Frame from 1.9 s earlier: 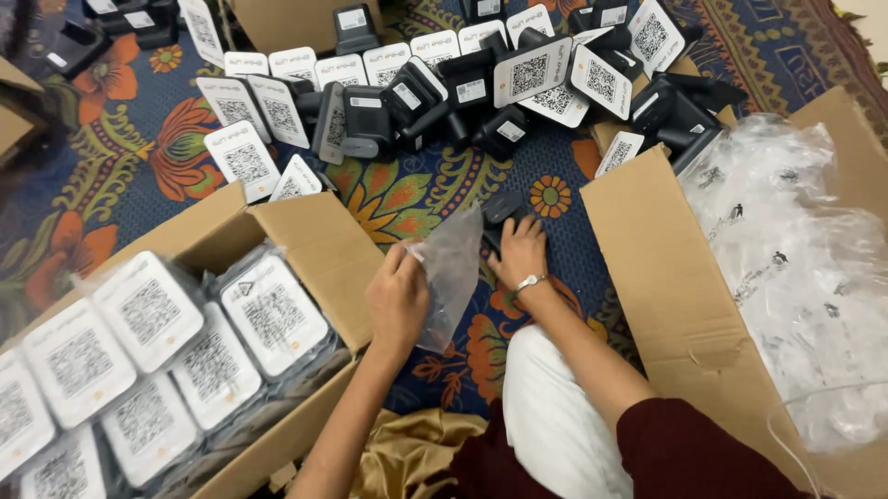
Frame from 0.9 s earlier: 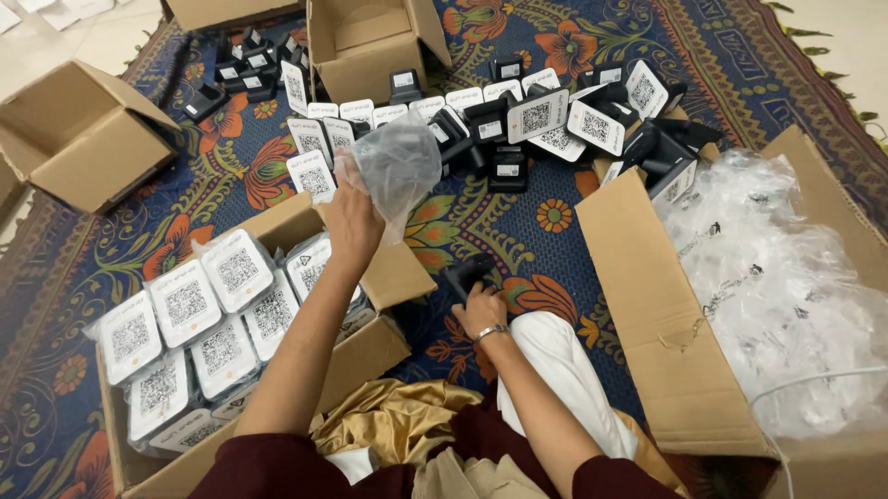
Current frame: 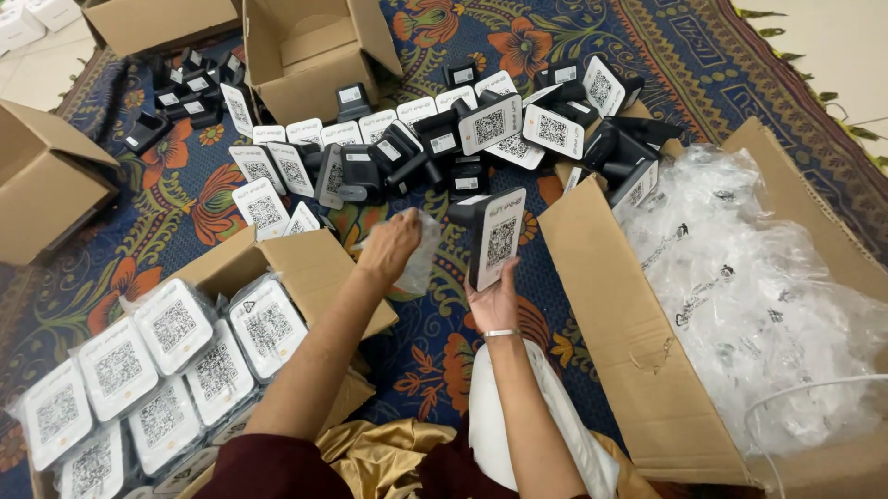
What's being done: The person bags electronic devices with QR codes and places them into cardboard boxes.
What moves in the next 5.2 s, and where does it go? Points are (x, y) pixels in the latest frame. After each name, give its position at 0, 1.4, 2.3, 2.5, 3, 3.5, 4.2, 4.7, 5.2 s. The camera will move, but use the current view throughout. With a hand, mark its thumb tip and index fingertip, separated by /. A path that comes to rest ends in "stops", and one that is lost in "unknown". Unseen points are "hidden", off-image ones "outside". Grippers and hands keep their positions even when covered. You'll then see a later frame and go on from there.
black QR code speaker with white face: (493, 236) (455, 242) (431, 256) (415, 289) (410, 404) (408, 410) (423, 374) (422, 377) (407, 384)
clear plastic bag: (413, 252) (431, 209) (437, 262) (420, 290) (410, 399) (413, 399) (436, 341) (426, 357) (408, 379)
left hand: (398, 235)/(403, 228) (434, 274)/(455, 248) (478, 318)/(516, 283) (466, 325)/(497, 280) (421, 349)/(435, 341) (430, 351)/(439, 340) (406, 288)/(409, 279) (435, 319)/(434, 293) (444, 352)/(431, 334)
right hand: (516, 262)/(498, 245) (483, 258)/(476, 261) (465, 302)/(463, 281) (442, 300)/(448, 289) (436, 340)/(446, 335) (464, 378)/(454, 348) (491, 301)/(521, 262) (456, 320)/(459, 316) (475, 325)/(471, 312)

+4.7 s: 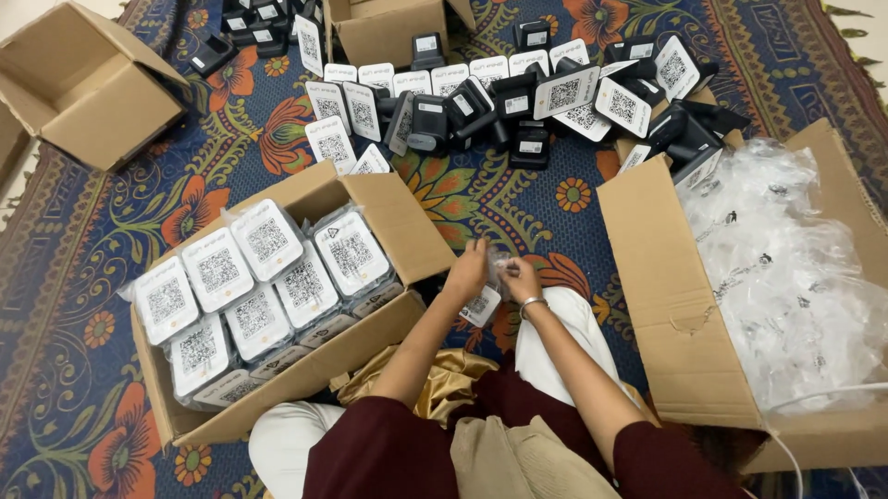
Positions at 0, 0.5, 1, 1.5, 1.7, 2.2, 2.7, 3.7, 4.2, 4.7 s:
black QR code speaker with white face: (480, 305) (470, 307) (396, 253) (301, 208) (295, 206) (296, 221) stops
clear plastic bag: (486, 288) (471, 302) (397, 255) (301, 208) (295, 206) (296, 221) stops
clear plastic bag: hidden hidden hidden hidden hidden hidden hidden (709, 184) (472, 283) (434, 285)
left hand: (480, 265)/(482, 241) (486, 296)/(475, 279) (398, 243)/(408, 237) (335, 223)/(336, 218) (335, 224)/(337, 221) (339, 234)/(334, 236) (451, 222)/(459, 216) (568, 252)/(574, 246) (395, 278)/(403, 264) (336, 305)/(350, 304)
right hand: (497, 271)/(500, 267) (520, 273)/(519, 261) (441, 274)/(475, 232) (358, 292)/(352, 258) (363, 292)/(356, 260) (360, 290)/(353, 254) (486, 250)/(484, 243) (734, 194)/(735, 178) (525, 274)/(508, 256) (499, 278)/(492, 252)

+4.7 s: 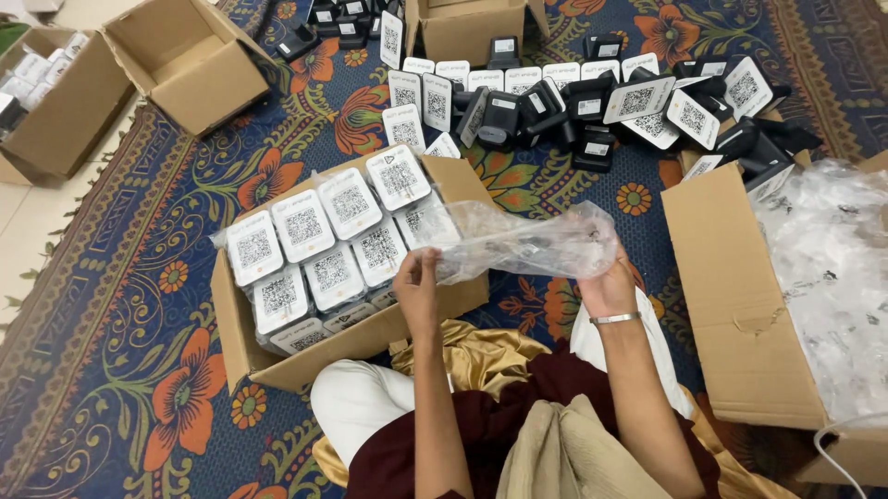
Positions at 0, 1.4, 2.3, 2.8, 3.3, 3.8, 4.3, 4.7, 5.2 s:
black QR code speaker with white face: (594, 148) (594, 148) (594, 148) (594, 148) (589, 150) (541, 196) (530, 233) (537, 251) (598, 253)
clear plastic bag: (524, 243) (501, 260) (572, 234) (556, 249) (556, 229) (539, 228) (523, 259) (526, 271) (454, 237)
left hand: (428, 251)/(437, 253) (453, 270)/(441, 231) (529, 274)/(512, 253) (537, 268)/(562, 237) (530, 221)/(544, 208) (515, 220)/(520, 206) (500, 261)/(507, 230) (493, 271)/(491, 246) (416, 238)/(394, 208)
right hand: (591, 241)/(585, 217) (592, 241)/(581, 224) (583, 237)/(575, 229) (565, 242)/(560, 242) (591, 179)/(607, 150) (541, 225)/(555, 196) (531, 265)/(552, 231) (547, 283)/(551, 270) (590, 293)/(609, 254)

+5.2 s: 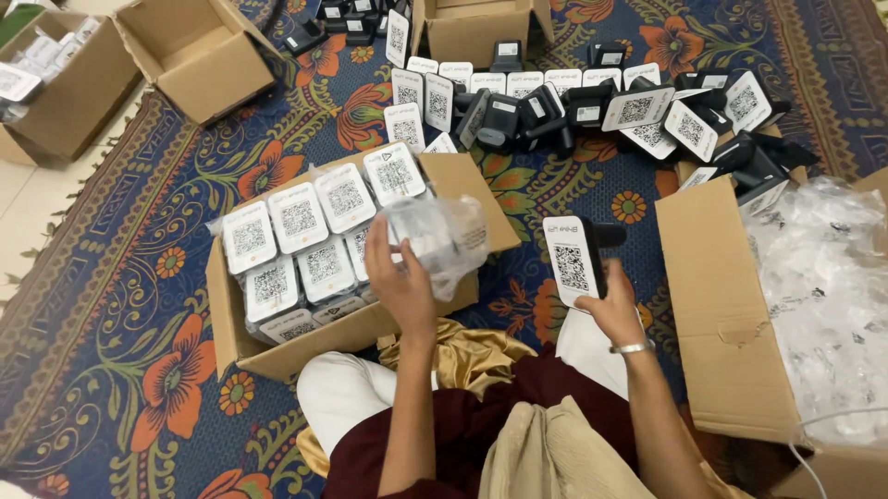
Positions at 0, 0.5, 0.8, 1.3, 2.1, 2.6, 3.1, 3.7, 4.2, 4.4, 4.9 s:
black QR code speaker with white face: (580, 259) (620, 274) (588, 272) (550, 277) (538, 279) (528, 282) (530, 284) (531, 281) (534, 285) (510, 295) (323, 327)
clear plastic bag: (441, 241) (530, 261) (541, 307) (538, 280) (543, 261) (539, 261) (537, 268) (532, 278) (530, 286) (509, 299) (327, 329)
left hand: (405, 241)/(385, 213) (497, 246)/(513, 211) (515, 260)/(540, 217) (591, 302)/(611, 264) (522, 249)/(533, 237) (508, 203)/(508, 196) (516, 246)/(517, 231) (522, 249)/(531, 228) (534, 271)/(523, 260) (496, 270)/(484, 266) (311, 316)/(315, 316)
right hand: (575, 298)/(594, 261) (684, 259)/(649, 238) (646, 265)/(620, 257) (582, 288)/(581, 275) (541, 237)/(544, 247) (611, 249)/(615, 245) (566, 272)/(566, 254) (537, 263)/(533, 263) (549, 251)/(541, 251) (526, 309)/(535, 253) (352, 369)/(327, 316)

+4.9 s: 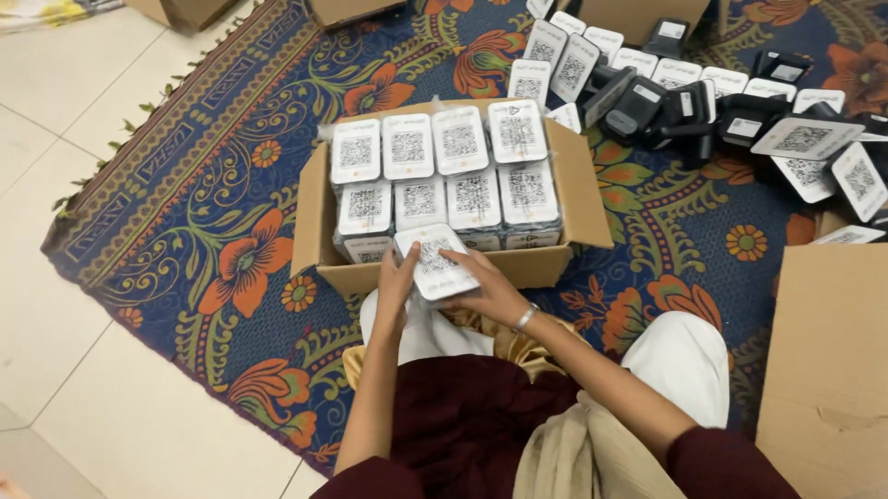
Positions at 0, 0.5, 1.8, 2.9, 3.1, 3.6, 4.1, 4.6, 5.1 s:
black QR code speaker with white face: (436, 261) (359, 216) (341, 237) stops
clear plastic bag: (436, 263) (359, 216) (346, 239) stops
clear plastic bag with black print: hidden hidden hidden (769, 211) (634, 232) (632, 274) (673, 274) (645, 284) (624, 275)
crumpled clear plastic bag: hidden hidden hidden (694, 280) (604, 289) (565, 314) (580, 325) (569, 323) (578, 321)
left hand: (414, 245)/(412, 246) (332, 215)/(332, 203) (721, 287)/(743, 267) (667, 273)/(657, 244) (585, 260)/(582, 247) (575, 276)/(572, 269) (572, 253)/(570, 237) (551, 256)/(555, 255) (526, 241)/(539, 239)
right hand: (446, 309)/(438, 251) (361, 255)/(359, 212) (776, 267)/(793, 249) (691, 279)/(709, 256) (592, 304)/(594, 278) (647, 287)/(649, 283) (737, 280)/(739, 260) (755, 299)/(752, 296) (729, 296)/(724, 293)

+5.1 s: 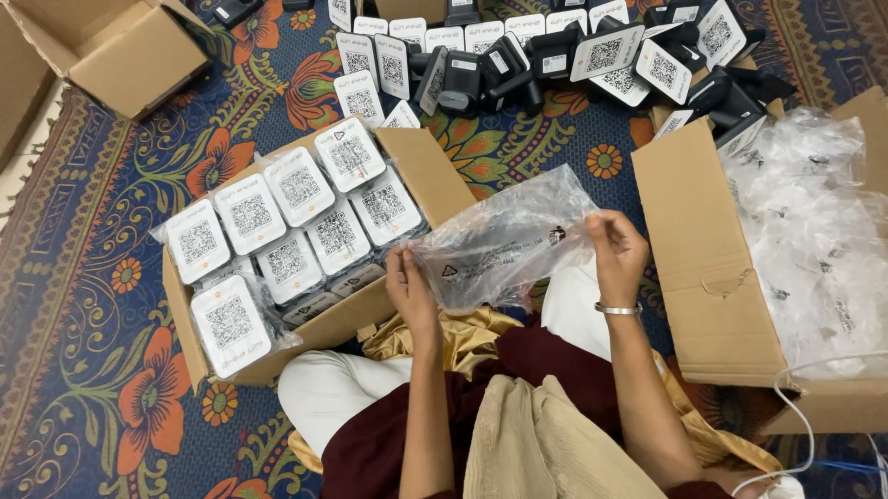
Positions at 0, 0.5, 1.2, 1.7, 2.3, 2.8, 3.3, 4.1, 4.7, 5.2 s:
black QR code speaker with white face: (459, 80) (459, 80) (459, 80) (459, 80) (459, 80) (459, 80) (459, 80) (481, 145) (502, 217) (495, 252)
clear plastic bag with black print: (502, 241) (499, 239) (500, 247) (533, 239) (556, 218) (540, 200) (471, 187) (468, 197) (469, 211) (471, 227)
left hand: (405, 250)/(417, 242) (404, 252)/(414, 249) (402, 226)/(412, 225) (439, 200)/(440, 195) (578, 234)/(549, 189) (513, 231)/(528, 214) (425, 192)/(432, 172) (431, 186)/(434, 174) (428, 193)/(433, 179) (432, 208)/(438, 193)
right hand: (592, 220)/(590, 219) (576, 224)/(594, 199) (600, 224)/(596, 227) (623, 236)/(610, 213) (664, 241)/(616, 200) (579, 206)/(545, 179) (478, 137)/(476, 124) (476, 179)/(462, 170) (503, 265)/(517, 204) (492, 284)/(524, 237)

